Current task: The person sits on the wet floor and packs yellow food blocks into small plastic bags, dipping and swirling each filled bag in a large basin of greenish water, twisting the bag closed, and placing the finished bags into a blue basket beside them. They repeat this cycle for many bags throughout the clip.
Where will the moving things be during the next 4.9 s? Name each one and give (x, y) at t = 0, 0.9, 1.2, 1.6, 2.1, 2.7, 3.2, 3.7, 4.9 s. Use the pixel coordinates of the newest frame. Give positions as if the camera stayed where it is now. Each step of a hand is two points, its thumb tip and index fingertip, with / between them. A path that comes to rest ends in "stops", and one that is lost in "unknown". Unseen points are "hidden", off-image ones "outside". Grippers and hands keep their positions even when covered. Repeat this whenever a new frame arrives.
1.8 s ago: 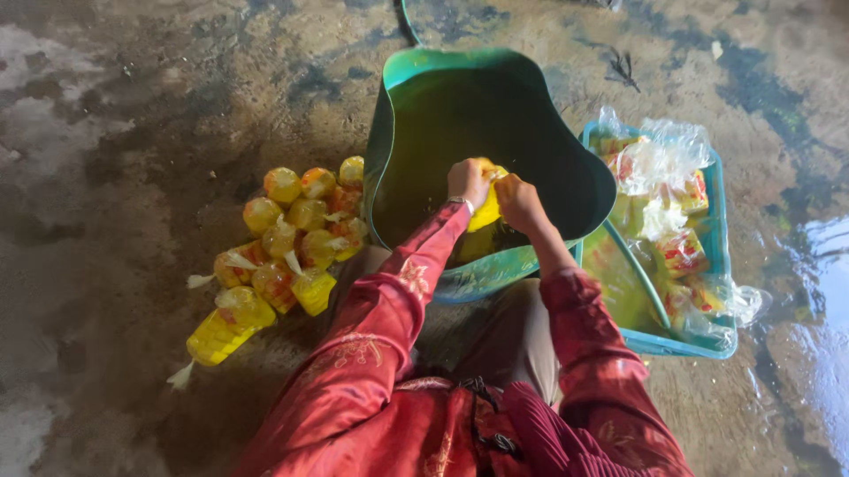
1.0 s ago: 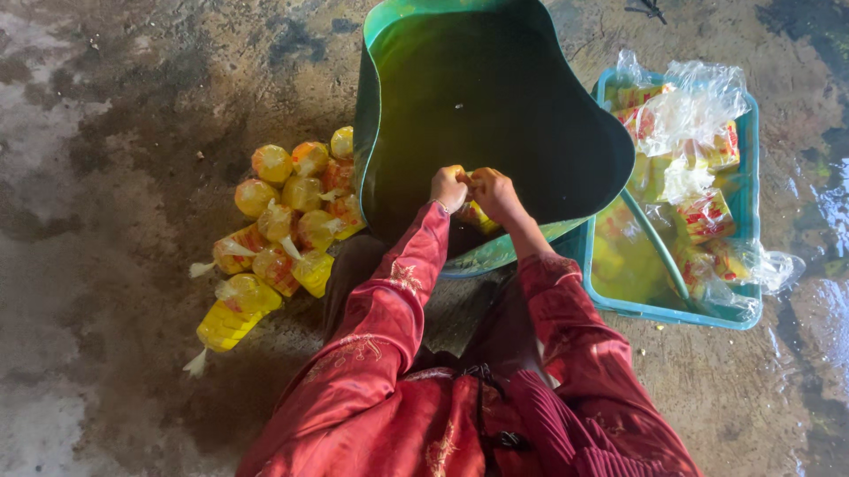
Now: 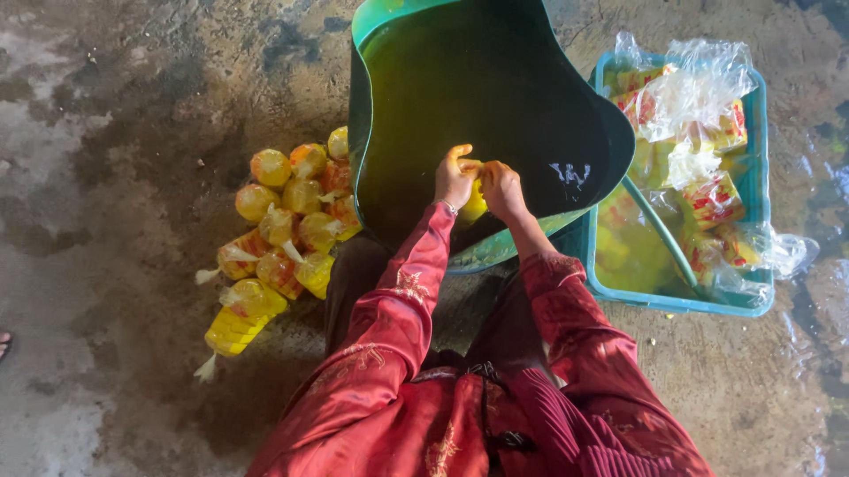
knotted plastic bag of yellow blocks: (474, 199) (482, 182) (475, 172) (471, 173) (473, 178) (477, 191) (469, 201) (438, 180) (220, 210)
left hand: (483, 161)/(474, 136) (481, 162)/(480, 139) (477, 149)/(466, 134) (472, 150)/(462, 136) (472, 150)/(461, 138) (476, 175)/(482, 173) (487, 173)/(489, 163) (453, 129)/(453, 107) (227, 198)/(216, 200)
right hand: (481, 161)/(477, 161) (489, 156)/(483, 155) (470, 158)/(472, 151) (473, 137)/(474, 156) (483, 138)/(477, 167) (461, 181)/(457, 185) (477, 170)/(473, 175) (454, 133)/(460, 145) (458, 232)/(460, 225)

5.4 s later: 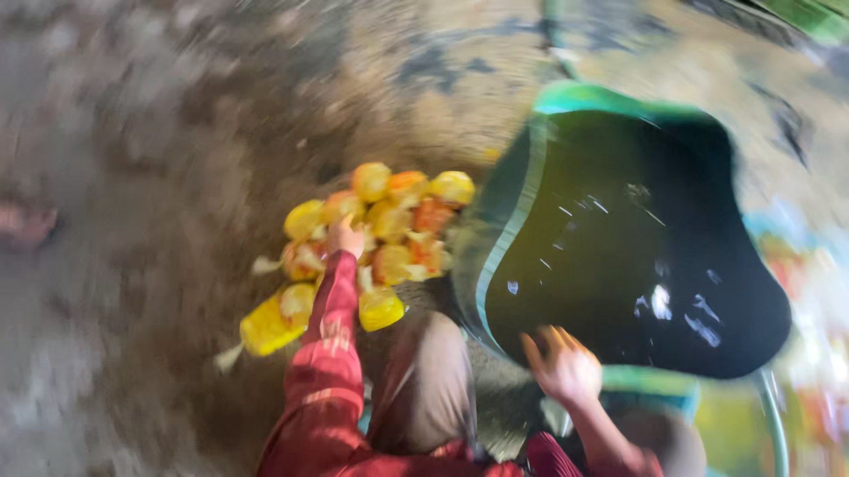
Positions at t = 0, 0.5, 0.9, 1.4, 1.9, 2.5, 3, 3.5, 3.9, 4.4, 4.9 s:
red-printed clear bag of yellow blocks: hidden hidden hidden (687, 445) (689, 443) (696, 426) (722, 418) (755, 409) (783, 476) outside outside
left hand: (365, 214)/(357, 202) (548, 336)/(557, 325) (548, 335)/(548, 329) (561, 338)/(560, 333) (567, 329)/(563, 326) (586, 321)/(579, 323) (604, 309)/(595, 308) (595, 348)/(603, 342) outside outside outside
right hand: (527, 340)/(541, 335) (694, 440)/(706, 422) (706, 422)/(743, 413) (741, 409)/(745, 399) (694, 419)/(700, 422) (693, 402)/(692, 409) (686, 358)/(682, 366) (757, 446)/(742, 443) outside/(846, 475) outside outside

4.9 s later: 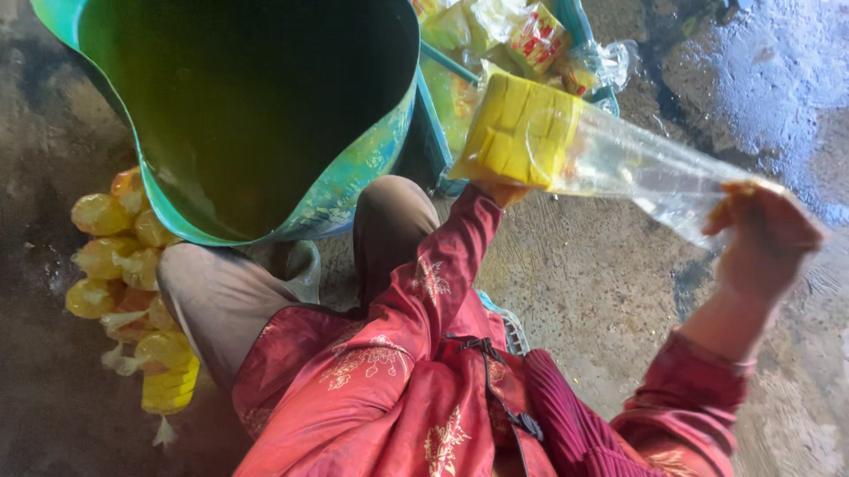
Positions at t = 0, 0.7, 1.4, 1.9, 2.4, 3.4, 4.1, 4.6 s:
red-printed clear bag of yellow blocks: (525, 133) (504, 148) (603, 205) (648, 225) (649, 213) (534, 154) (513, 128) (519, 121)
left hand: (500, 117)/(542, 108) (509, 150)/(535, 158) (563, 155)/(529, 134) (514, 182)/(507, 155) (523, 167)/(509, 151) (493, 135)/(538, 124) (465, 105)/(512, 91) (475, 108)/(515, 95)
right hand: (742, 193)/(738, 190) (636, 213)/(626, 213) (554, 218)/(600, 186) (655, 242)/(651, 209) (637, 240)/(643, 201) (613, 221)/(606, 212) (577, 231)/(581, 211) (602, 218)/(612, 204)

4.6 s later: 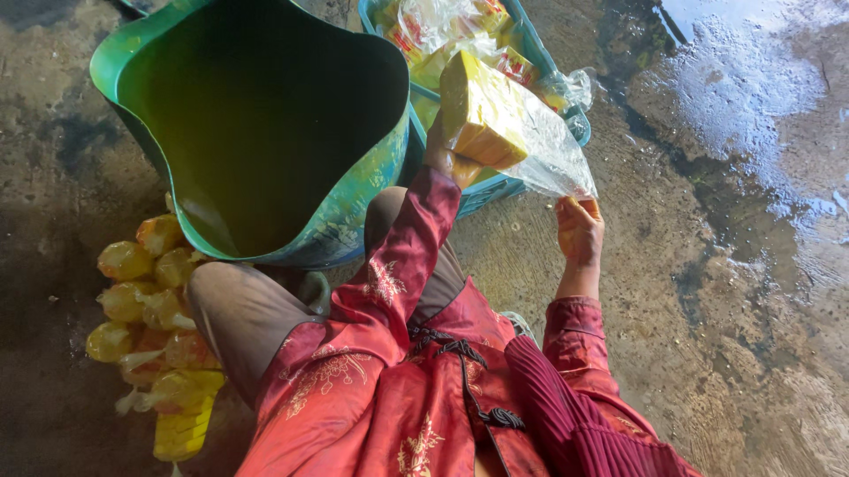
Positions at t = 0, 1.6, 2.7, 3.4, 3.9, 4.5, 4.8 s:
red-printed clear bag of yellow blocks: (486, 113) (465, 98) (500, 182) (481, 195) (478, 192) (487, 192) (488, 192)
left hand: (447, 103)/(480, 92) (356, 109)/(422, 105) (309, 238)/(307, 237) (308, 243)/(304, 244) (307, 242)/(304, 245) (307, 240)/(306, 241) (304, 242)/(299, 238)
right hand: (571, 194)/(578, 181) (548, 2)/(542, 9) (531, 198)/(515, 175) (460, 170)/(463, 170) (460, 178)/(475, 154) (506, 176)/(522, 161) (505, 182)/(510, 186)

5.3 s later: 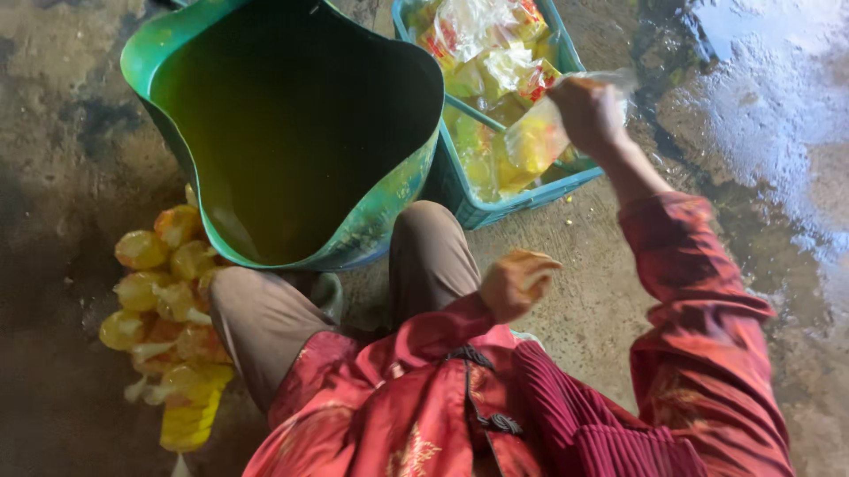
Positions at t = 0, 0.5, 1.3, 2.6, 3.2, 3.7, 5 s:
red-printed clear bag of yellow blocks: (533, 143) (560, 112) (539, 152) (649, 227) (561, 161) (524, 137) (322, 65)
left hand: (545, 281)/(556, 265) (549, 122)/(585, 105) (510, 131)/(552, 118) (535, 197)/(528, 181) (528, 140)/(564, 138) (487, 118)/(520, 104) (240, 82)/(310, 48)
right hand: (551, 100)/(547, 96) (761, 23)/(739, 40) (681, 202)/(696, 206) (667, 233)/(656, 205) (643, 172)/(603, 168) (637, 188)/(640, 185) outside

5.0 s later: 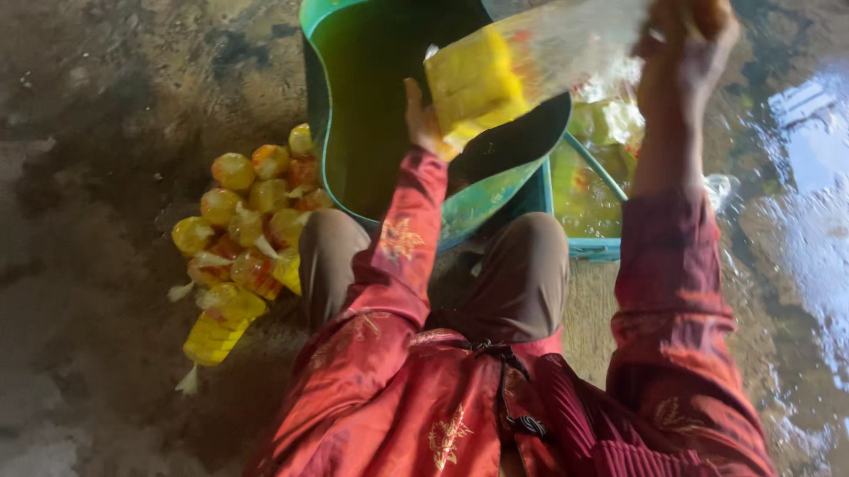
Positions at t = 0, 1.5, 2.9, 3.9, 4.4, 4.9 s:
red-printed clear bag of yellow blocks: (480, 82) (430, 185) (434, 158) (449, 167) (457, 145) (611, 139)
left hand: (402, 73)/(471, 64) (417, 143)/(426, 136) (454, 103)/(453, 87) (474, 135)/(463, 121) (486, 107)/(474, 96) (601, 32)/(600, 23)
right hand: (675, 0)/(675, 4) (456, 153)/(441, 138) (406, 101)/(393, 56) (520, 83)/(528, 111) (536, 84)/(533, 104) (540, 91)/(525, 92)

